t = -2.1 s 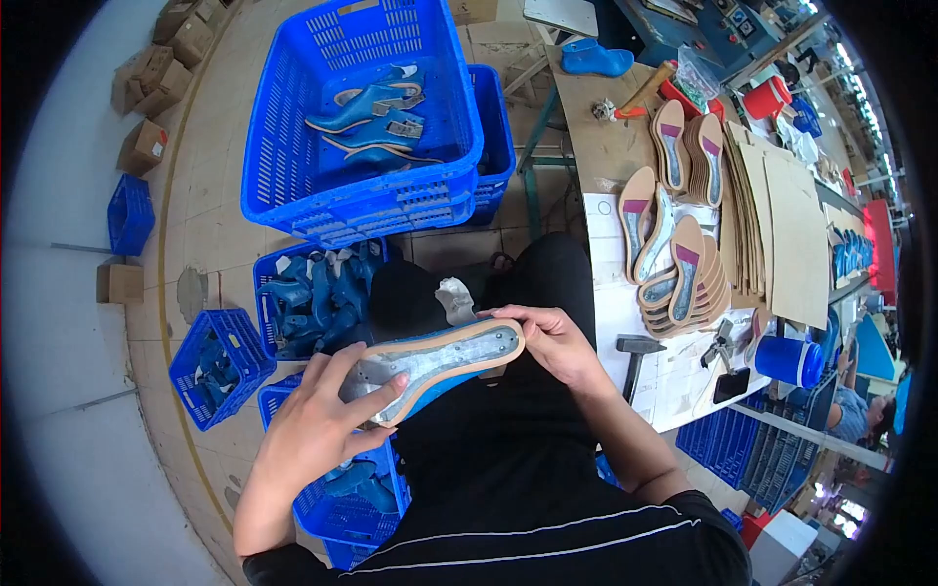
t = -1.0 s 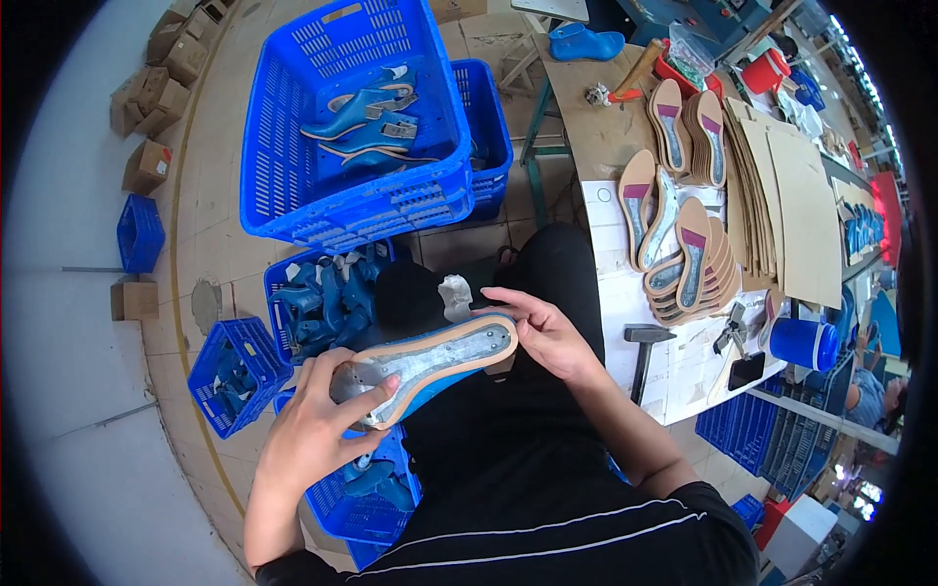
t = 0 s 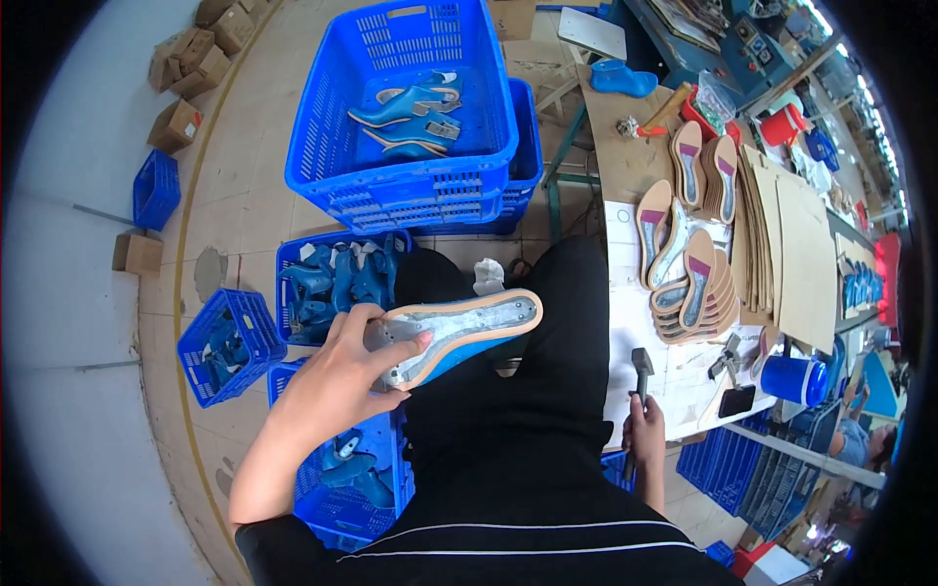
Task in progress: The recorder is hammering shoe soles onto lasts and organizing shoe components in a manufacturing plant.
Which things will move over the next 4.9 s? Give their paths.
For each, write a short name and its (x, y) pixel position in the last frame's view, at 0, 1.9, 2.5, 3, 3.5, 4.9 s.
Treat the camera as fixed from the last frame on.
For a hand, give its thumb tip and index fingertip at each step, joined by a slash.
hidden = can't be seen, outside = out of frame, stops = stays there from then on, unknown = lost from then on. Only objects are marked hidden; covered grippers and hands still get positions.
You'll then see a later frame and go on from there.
blue shoe last with attached insole: (457, 334) (475, 332) (470, 335) (460, 338) (450, 300) hidden
steel hammer: (642, 372) (623, 327) (569, 333) (555, 277) (594, 273) (612, 311)
left hand: (398, 400)/(426, 346) (404, 392)/(434, 345) (404, 393)/(436, 344) (402, 373)/(389, 330) (367, 278)/(361, 256) (384, 442)/(372, 454)
right hand: (634, 397)/(628, 404) (623, 353)/(630, 349) (583, 361)/(599, 358) (533, 327)/(554, 312) (585, 304)/(584, 307) (628, 304)/(624, 331)

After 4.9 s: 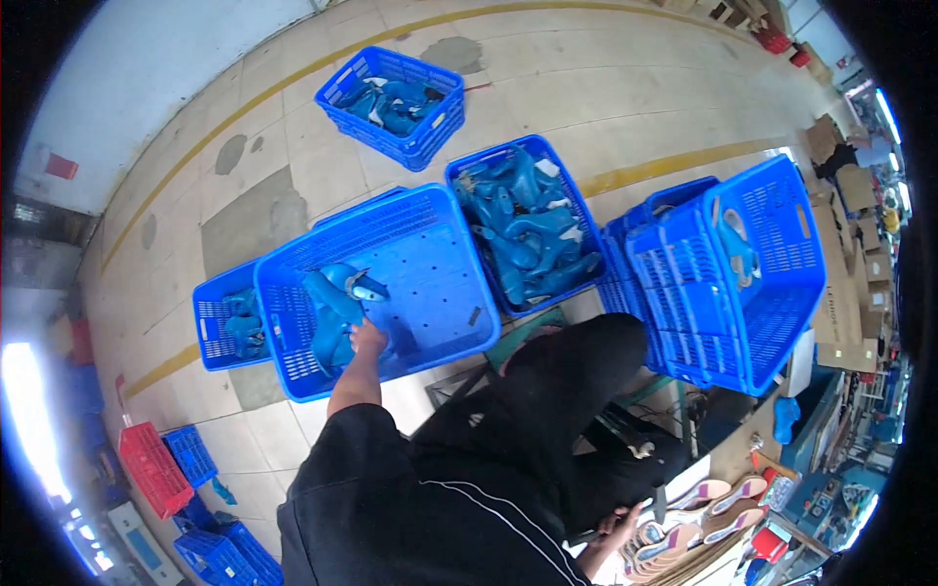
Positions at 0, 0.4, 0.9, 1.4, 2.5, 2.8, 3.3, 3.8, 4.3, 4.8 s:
steel hammer: (649, 505) (657, 508) (657, 491) (655, 494) (642, 511) (641, 508) (640, 511) (596, 540) (603, 543) (603, 543)
blue shoe last: (349, 284) (339, 275) (408, 288) (581, 379) (667, 421) (685, 434) (664, 416) (655, 426) (685, 465) (684, 453)
left hand: (389, 327)/(367, 316) (374, 271)/(374, 277) (401, 302)/(414, 297) (587, 402)/(612, 387) (633, 424)/(644, 397) (647, 441)/(660, 417) (629, 433)/(640, 412) (608, 405)/(624, 370) (652, 378)/(663, 341) (653, 370)/(660, 332)
right hand: (646, 507)/(622, 514) (652, 519)/(632, 522) (645, 496)/(628, 498) (642, 496)/(629, 496) (631, 503)/(617, 501) (628, 501)/(615, 500) (628, 505)/(614, 503) (588, 535)/(577, 534) (628, 528)/(654, 539) (640, 545)/(652, 545)

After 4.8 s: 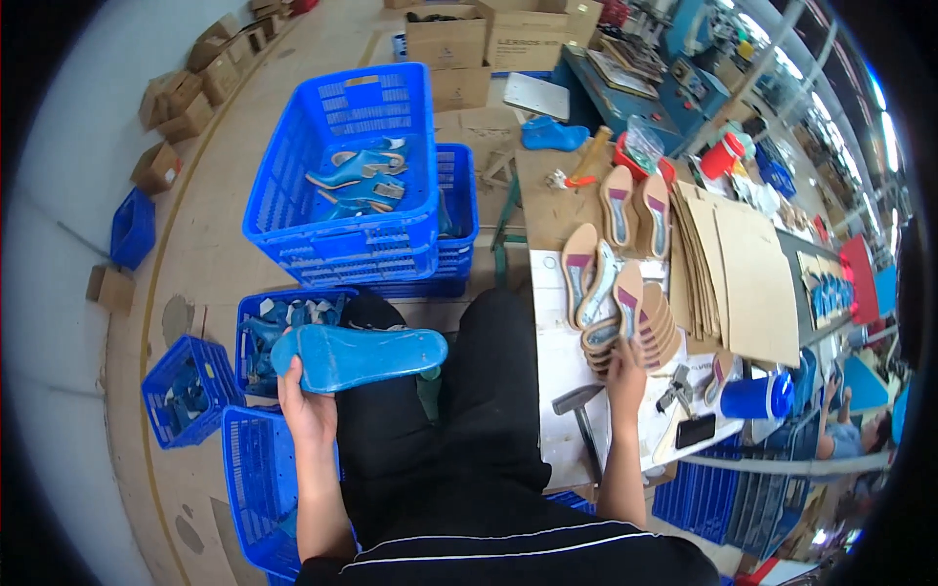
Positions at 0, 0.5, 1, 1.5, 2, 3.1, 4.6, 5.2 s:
steel hammer: (580, 412) (580, 412) (580, 412) (580, 412) (580, 412) (580, 412) (459, 361) (471, 357)
blue shoe last: (359, 356) (312, 357) (360, 343) (361, 339) (366, 343) stops
tan insole with metal shank: (629, 308) (399, 355) (351, 367) (363, 359) (366, 359) (358, 356) (335, 363) (325, 357)
left hand: (289, 360)/(288, 333) (271, 369)/(273, 335) (294, 356)/(283, 353) (331, 407)/(339, 357) (328, 410)/(340, 364) (321, 411)/(340, 362) (325, 423)/(346, 375) (327, 421)/(347, 374)
right hand: (616, 354)/(625, 338) (502, 317)/(482, 314) (430, 380)/(424, 325) (429, 379)/(422, 328) (432, 383)/(421, 333) (509, 347)/(498, 328) (458, 392)/(475, 373) (481, 387)/(506, 396)

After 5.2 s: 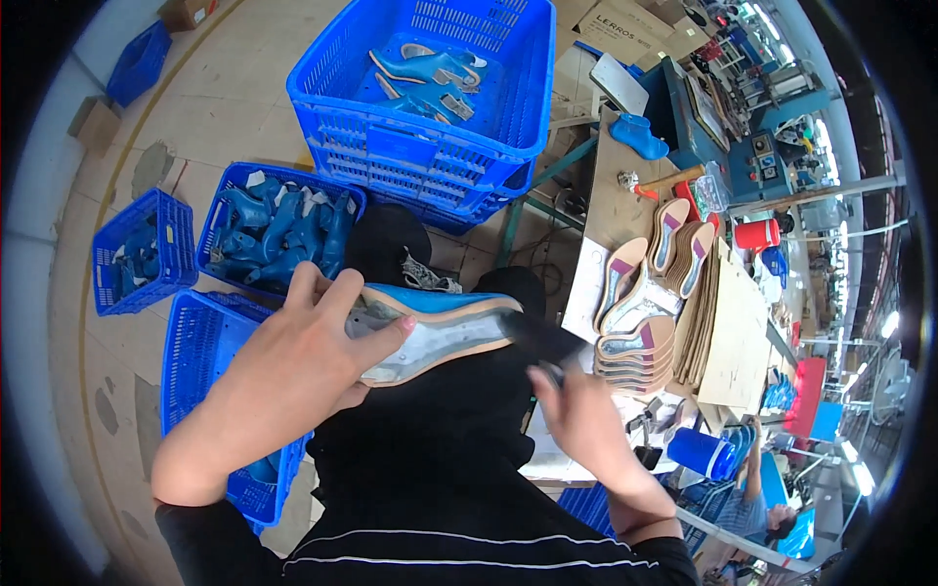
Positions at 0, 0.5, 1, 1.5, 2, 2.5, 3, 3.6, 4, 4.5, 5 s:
steel hammer: (547, 349) (578, 294) (543, 292) (542, 328) (643, 368) (621, 382) (641, 353) (632, 326) (631, 321) (690, 357) (463, 373)
blue shoe last: (440, 302) (426, 301) (419, 304) (412, 348) (450, 330) (451, 321) (449, 323) (451, 323) (459, 323) (448, 325) (450, 351)
tan insole with metal shank: (437, 335) (431, 344) (425, 342) (444, 314) (608, 287) (656, 328) (636, 323) stops
tan insole with metal shank: hidden hidden hidden hidden hidden hidden hidden hidden hidden (701, 332) (466, 313)
left hand: (353, 385)/(403, 334) (349, 385)/(397, 331) (355, 379)/(400, 333) (367, 315)/(353, 262) (463, 361)/(457, 303) (455, 344)/(450, 294) (451, 342)/(449, 295) (455, 344)/(452, 297) (457, 348)/(460, 302) (467, 353)/(456, 291) (416, 389)/(398, 258)
right hand: (539, 380)/(556, 395) (532, 331)/(555, 326) (500, 337)/(526, 317) (486, 331)/(503, 295) (626, 356)/(625, 372) (610, 374)/(606, 385) (631, 346)/(632, 351) (629, 343)/(636, 343) (631, 339)/(636, 337) (684, 377)/(694, 373) (518, 343)/(528, 353)

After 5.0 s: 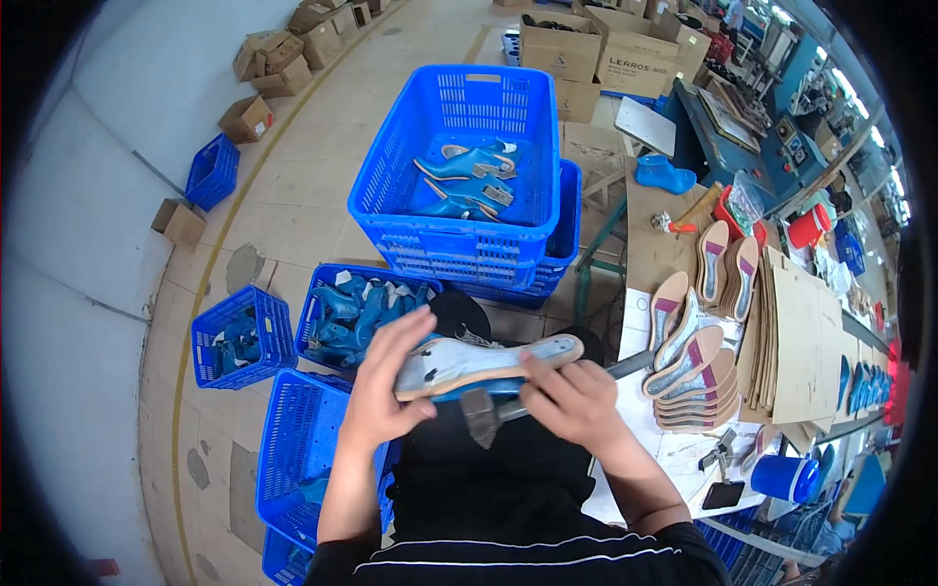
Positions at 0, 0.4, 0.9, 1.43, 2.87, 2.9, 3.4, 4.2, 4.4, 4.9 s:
steel hammer: (498, 415) (526, 438) (617, 354) (598, 357) (575, 364) (576, 365) (576, 355) stops
blue shoe last: (469, 390) (447, 397) (467, 383) (472, 387) (465, 357) stops
tan insole with metal shank: (484, 363) (462, 369) (461, 350) (459, 360) (460, 384) stops
left hand: (441, 414)/(430, 329) (414, 399)/(435, 347) (415, 397)/(422, 339) (418, 405)/(422, 347) (412, 418)/(432, 379) (412, 418)/(432, 379) (411, 418)/(430, 379) (410, 420)/(432, 377) stops
right hand: (537, 386)/(542, 392) (538, 407)/(542, 402) (593, 359)/(583, 341) (564, 365)/(557, 351) (543, 377)/(537, 360) (543, 377)/(537, 361) (548, 371)/(534, 359) stops

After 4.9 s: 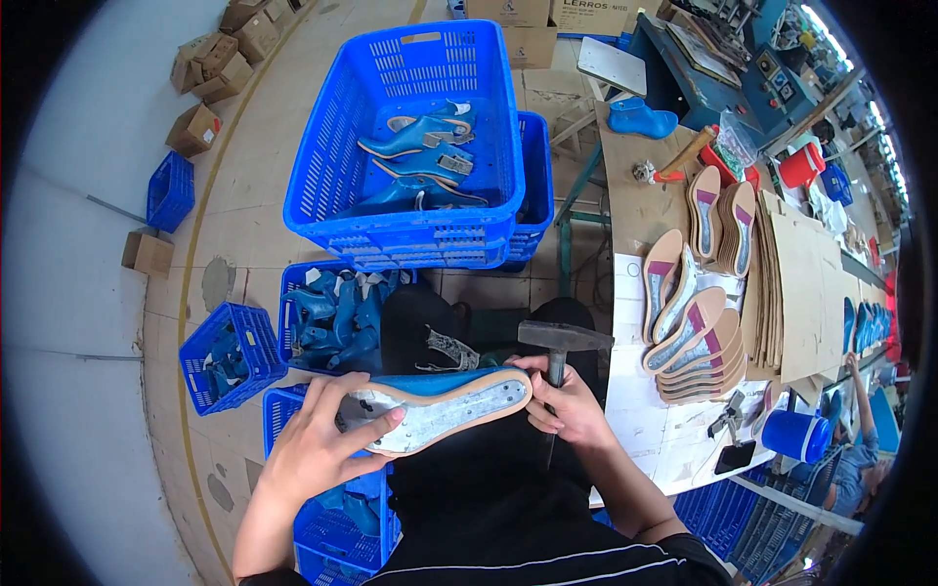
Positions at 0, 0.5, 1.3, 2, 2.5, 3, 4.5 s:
steel hammer: (560, 350) (562, 347) (563, 348) (594, 427) (550, 411) (639, 434) (607, 338)
blue shoe last: (432, 382) (433, 386) (435, 385) (436, 389) (435, 391) (439, 388) (400, 340)
tan insole with metal shank: (437, 413) (439, 415) (440, 415) (442, 419) (442, 424) (447, 418) (293, 249)
left hand: (385, 460)/(403, 421) (388, 463)/(404, 425) (384, 462)/(402, 424) (381, 466)/(406, 428) (390, 467)/(409, 430) (393, 459)/(411, 424) (281, 252)/(296, 274)
right hand: (536, 375)/(512, 365) (534, 375)/(514, 365) (541, 376)/(514, 365) (580, 444)/(587, 416) (539, 433)/(550, 428) (580, 446)/(602, 444) (585, 362)/(580, 369)

